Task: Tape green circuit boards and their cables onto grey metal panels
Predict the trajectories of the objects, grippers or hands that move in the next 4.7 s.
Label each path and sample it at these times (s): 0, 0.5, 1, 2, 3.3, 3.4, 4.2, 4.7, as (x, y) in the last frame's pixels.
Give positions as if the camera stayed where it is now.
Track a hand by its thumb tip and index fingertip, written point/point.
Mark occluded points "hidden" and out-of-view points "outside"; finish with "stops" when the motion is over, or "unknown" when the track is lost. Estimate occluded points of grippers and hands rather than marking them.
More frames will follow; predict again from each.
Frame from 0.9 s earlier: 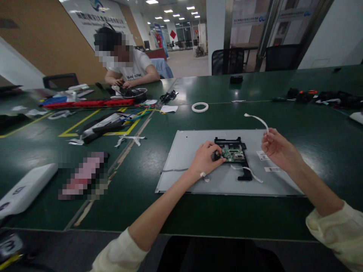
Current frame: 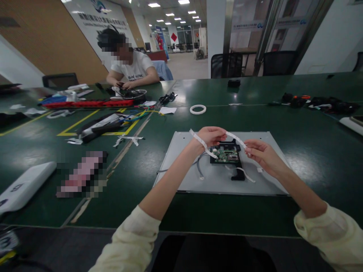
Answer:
white tape strip: (236, 138) (229, 146) (231, 144) (235, 143) (231, 140) (231, 140) (236, 141) (235, 140)
white tape strip: (203, 144) (195, 150) (203, 149) (212, 143) (211, 137) (211, 136) (216, 139) (213, 137)
left hand: (227, 133)/(226, 133) (218, 138)/(217, 141) (221, 134)/(219, 138) (224, 133)/(223, 136) (223, 133)/(222, 135) (223, 132)/(221, 134) (226, 133)/(226, 135) (227, 131)/(225, 134)
right hand: (246, 151)/(245, 144) (241, 155)/(239, 148) (243, 153)/(244, 153) (246, 151)/(248, 149) (240, 145)/(241, 144) (239, 146)/(240, 144) (244, 146)/(244, 144) (245, 147)/(245, 145)

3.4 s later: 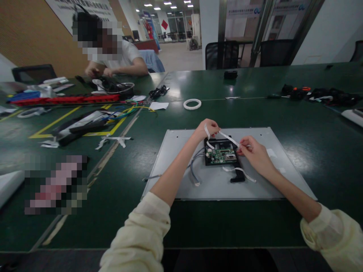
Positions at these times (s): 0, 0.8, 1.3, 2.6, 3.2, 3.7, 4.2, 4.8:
white tape strip: (208, 135) (213, 139) (209, 136) (211, 139) (214, 140) (209, 139) (202, 135) (204, 136)
left hand: (220, 130)/(218, 133) (223, 131)/(223, 134) (225, 129)/(223, 132) (224, 134)/(222, 134) (225, 138)/(224, 133) (218, 135)/(220, 130) (220, 129)/(220, 129) (218, 132)/(222, 131)
right hand: (240, 146)/(240, 144) (245, 146)/(244, 143) (246, 148)/(245, 145) (240, 150)/(240, 146) (239, 152)/(238, 146) (243, 154)/(241, 146) (256, 149)/(256, 138) (255, 147)/(255, 137)

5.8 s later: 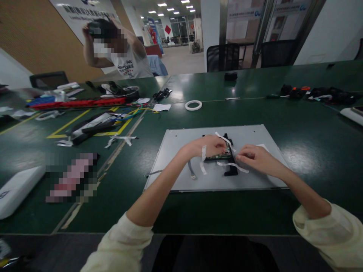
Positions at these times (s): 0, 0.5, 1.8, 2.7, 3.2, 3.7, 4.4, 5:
white tape strip: (203, 159) (197, 169) (211, 182) (210, 181) (210, 181) (213, 186) (214, 187) (203, 170)
left hand: (224, 152)/(226, 157) (219, 156)/(222, 160) (228, 164)/(224, 170) (224, 165)/(223, 169) (224, 165)/(223, 169) (225, 167)/(223, 170) (224, 168)/(222, 164) (221, 154)/(215, 155)
right hand: (239, 158)/(238, 162) (235, 170)/(238, 170) (236, 164)/(240, 169) (238, 162)/(241, 167) (238, 163)/(240, 166) (237, 164)/(240, 168) (243, 164)/(243, 160) (241, 154)/(238, 150)

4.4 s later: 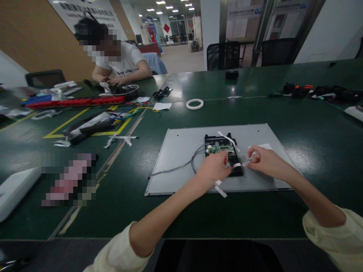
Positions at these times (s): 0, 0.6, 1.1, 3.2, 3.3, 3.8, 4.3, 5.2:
white tape strip: (220, 188) (208, 171) (205, 169) (255, 109) (238, 124) (193, 152) (196, 161) (197, 161)
left hand: (229, 168)/(227, 165) (227, 153)/(221, 155) (225, 147)/(218, 149) outside (227, 235)/(228, 232) (186, 137)/(187, 138) (196, 151)/(198, 150) (198, 154)/(196, 147)
right hand: (249, 164)/(249, 160) (247, 154)/(244, 150) (231, 183)/(221, 181) (284, 119)/(281, 115) (266, 138)/(263, 135) (206, 158)/(203, 156) (203, 169)/(201, 168) (198, 178)/(200, 177)

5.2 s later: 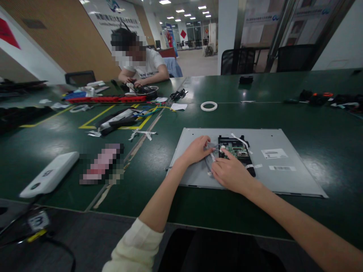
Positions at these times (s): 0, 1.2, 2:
left hand: (213, 150)/(211, 144) (206, 134)/(205, 135) (203, 132)/(204, 135)
right hand: (213, 171)/(215, 170) (182, 234)/(160, 227) (259, 150)/(255, 136)

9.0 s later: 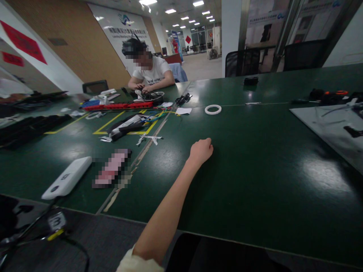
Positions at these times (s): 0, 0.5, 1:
green circuit board in black frame with cables: (358, 123) (278, 132) (246, 155)
white tape strip: hidden (288, 150) (263, 174)
left hand: (211, 146)/(210, 148) (209, 143)/(209, 146) (210, 131)/(212, 132)

